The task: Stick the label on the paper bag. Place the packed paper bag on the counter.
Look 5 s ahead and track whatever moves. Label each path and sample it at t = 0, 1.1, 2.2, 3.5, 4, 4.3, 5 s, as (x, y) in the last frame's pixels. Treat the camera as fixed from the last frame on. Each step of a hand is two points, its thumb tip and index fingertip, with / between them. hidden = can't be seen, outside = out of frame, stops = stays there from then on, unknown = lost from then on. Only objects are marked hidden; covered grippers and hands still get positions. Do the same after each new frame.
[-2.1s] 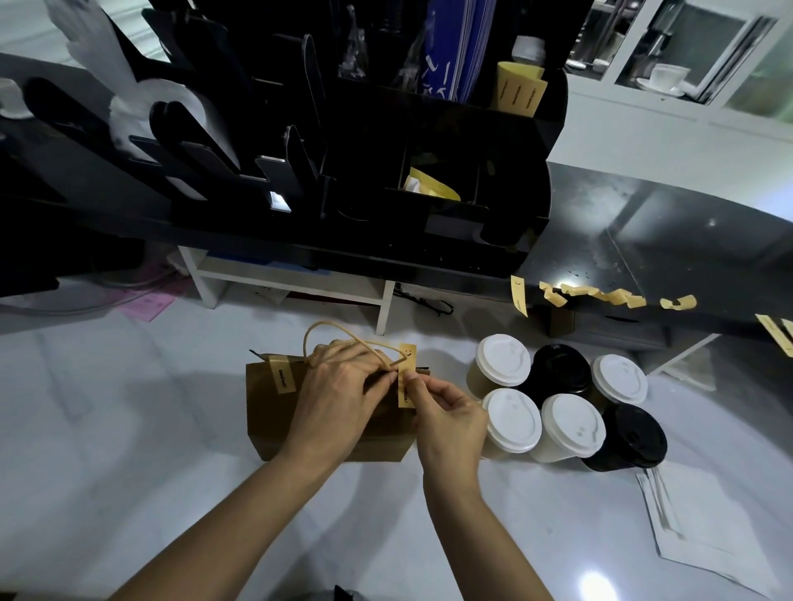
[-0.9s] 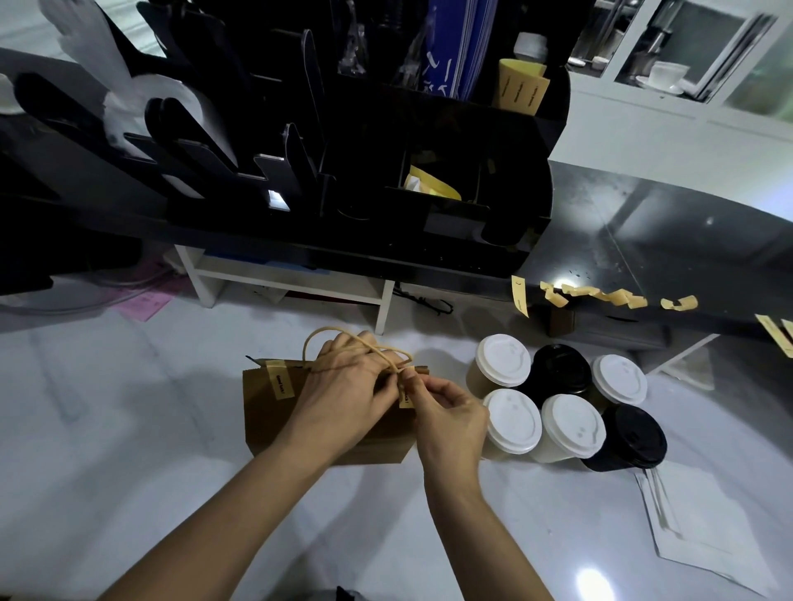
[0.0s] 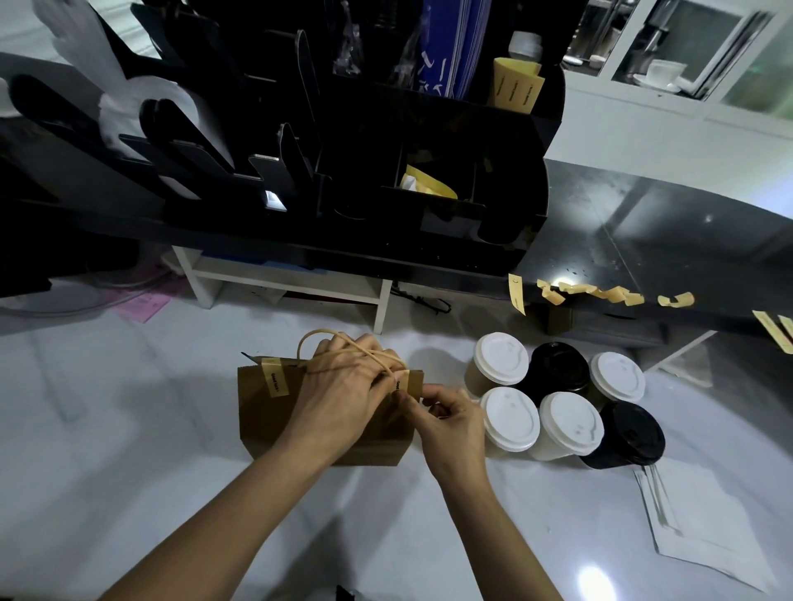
yellow sticker label: (403, 384) (402, 383) (423, 333) outside outside hidden hidden
brown paper bag with labels: (326, 415) (338, 414) (339, 395) (692, 581) outside hidden hidden
left hand: (400, 369)/(399, 367) (260, 416)/(231, 379) (281, 424)/(247, 356) (609, 559)/(600, 453) outside outside unknown
right hand: (399, 393)/(403, 388) (395, 403)/(420, 391) (394, 410)/(440, 367) outside outside unknown

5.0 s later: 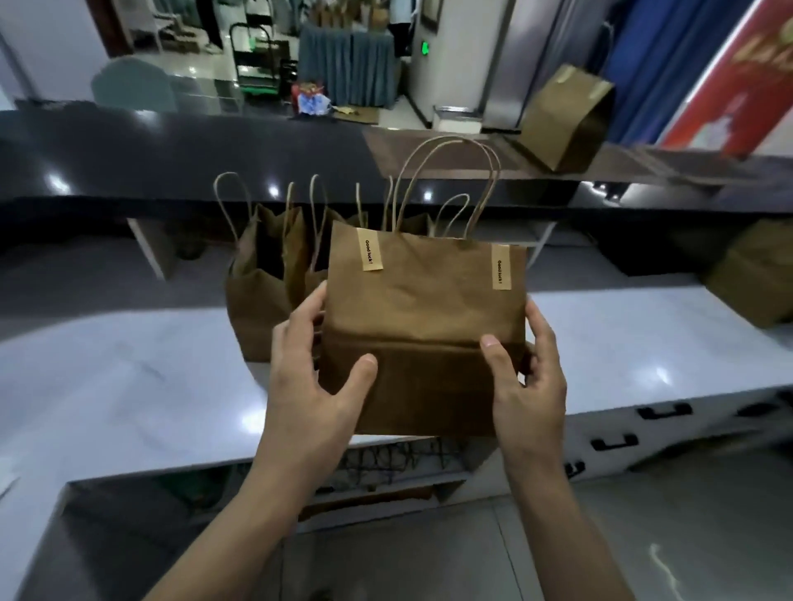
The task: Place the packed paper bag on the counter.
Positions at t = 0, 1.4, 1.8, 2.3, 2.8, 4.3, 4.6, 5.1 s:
yellow sticker label: (501, 266) (674, 157) (658, 103) (611, 106) (586, 110) (554, 90) stops
brown paper bag with labels: (424, 332) (607, 196) (595, 142) (565, 129) (555, 126) (543, 112) (542, 111) (536, 119)
left hand: (371, 356)/(330, 285) (569, 202)/(557, 154) (562, 140)/(542, 103) (535, 124)/(509, 98) (542, 134)/(523, 107) (536, 131)/(528, 105) (535, 130)/(527, 104) (532, 136)/(523, 109)
right hand: (491, 336)/(531, 298) (654, 204)/(677, 190) (636, 152)/(658, 135) (596, 143)/(616, 126) (562, 150)/(585, 130) (566, 133)/(568, 131) (563, 131)/(567, 128) (558, 127)/(561, 121)

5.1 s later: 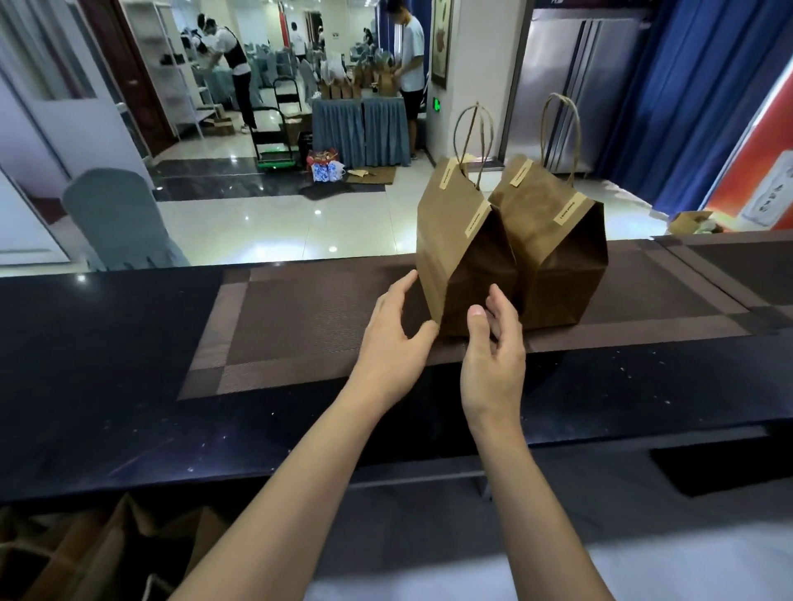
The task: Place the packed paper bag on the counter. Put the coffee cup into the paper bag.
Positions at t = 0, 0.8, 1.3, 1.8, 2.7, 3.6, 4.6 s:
open brown paper bag: (161, 551) (161, 551) (161, 551) (161, 551) outside outside outside
left hand: (430, 322)/(412, 269) (193, 528)/(150, 414) outside outside outside outside unknown
right hand: (475, 307)/(491, 283) (303, 446)/(325, 391) (197, 574)/(219, 503) (193, 531)/(164, 541) (157, 576)/(143, 590) outside/(146, 567) outside

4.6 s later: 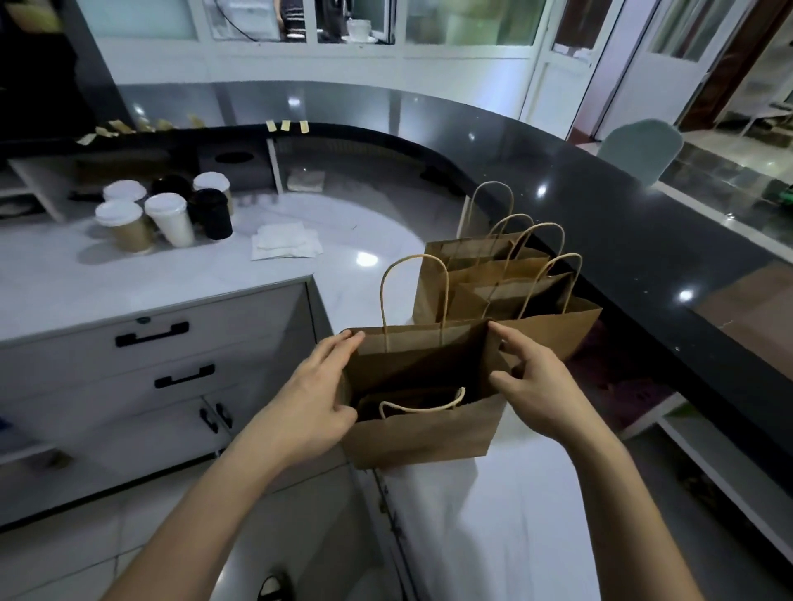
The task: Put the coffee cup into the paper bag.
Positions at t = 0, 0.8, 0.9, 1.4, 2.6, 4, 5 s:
open brown paper bag: (421, 394) (305, 359) (278, 350) (150, 327) (20, 264) outside outside
left hand: (344, 406)/(361, 331) (213, 379)/(227, 307) (184, 370)/(199, 298) (31, 352)/(35, 278) outside outside outside
right hand: (492, 369)/(489, 316) (355, 321)/(350, 274) (331, 312)/(324, 266) (196, 284)/(182, 239) (63, 212)/(38, 184) (35, 186)/(31, 161) (55, 171)/(65, 166)

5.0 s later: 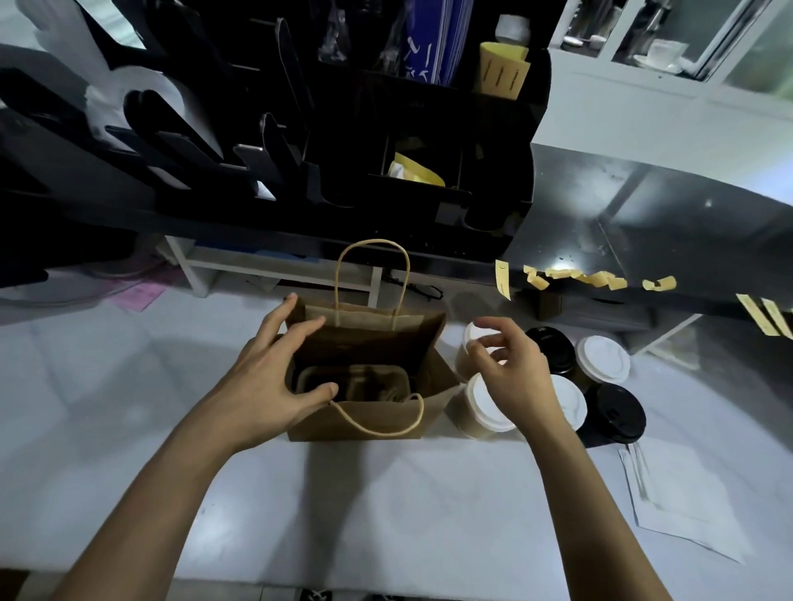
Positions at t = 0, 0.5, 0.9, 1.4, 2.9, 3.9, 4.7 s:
brown coffee cup with white lid: (484, 406) (485, 401) (488, 387) (528, 307) (329, 366) (320, 377) (329, 378)
left hand: (335, 385)/(324, 314) (338, 389)/(330, 320) (340, 395)/(332, 321) (342, 397)/(334, 319) (350, 405)/(322, 308) stops
right hand: (473, 346)/(478, 330) (462, 399)/(501, 370) (471, 394)/(505, 348) (509, 330)/(550, 258) (335, 398)/(305, 329) (335, 392)/(306, 352) (473, 340)/(469, 335)

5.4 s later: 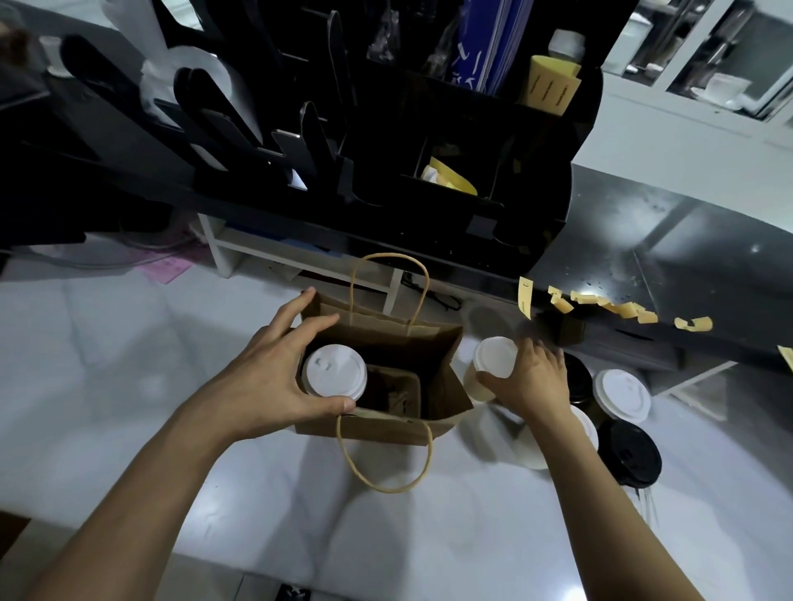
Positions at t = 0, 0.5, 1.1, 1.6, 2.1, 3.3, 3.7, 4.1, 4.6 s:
brown coffee cup with white lid: (492, 366) (501, 340) (461, 319) (403, 352) (399, 364) (402, 379) (397, 381) (396, 379) (402, 374)
left hand: (353, 410)/(339, 313) (353, 410)/(339, 313) (352, 407)/(339, 307) (352, 405)/(340, 307) (354, 405)/(343, 306) (353, 412)/(341, 310) (354, 412)/(342, 311) (354, 399)/(340, 307) (348, 358)/(344, 303)
right hand: (476, 370)/(518, 342) (478, 355)/(521, 299) (458, 350)/(482, 265) (386, 381)/(411, 309) (398, 388)/(403, 319) (414, 393)/(402, 339) (414, 381)/(399, 349) (398, 388)/(392, 335) (427, 350)/(417, 318)

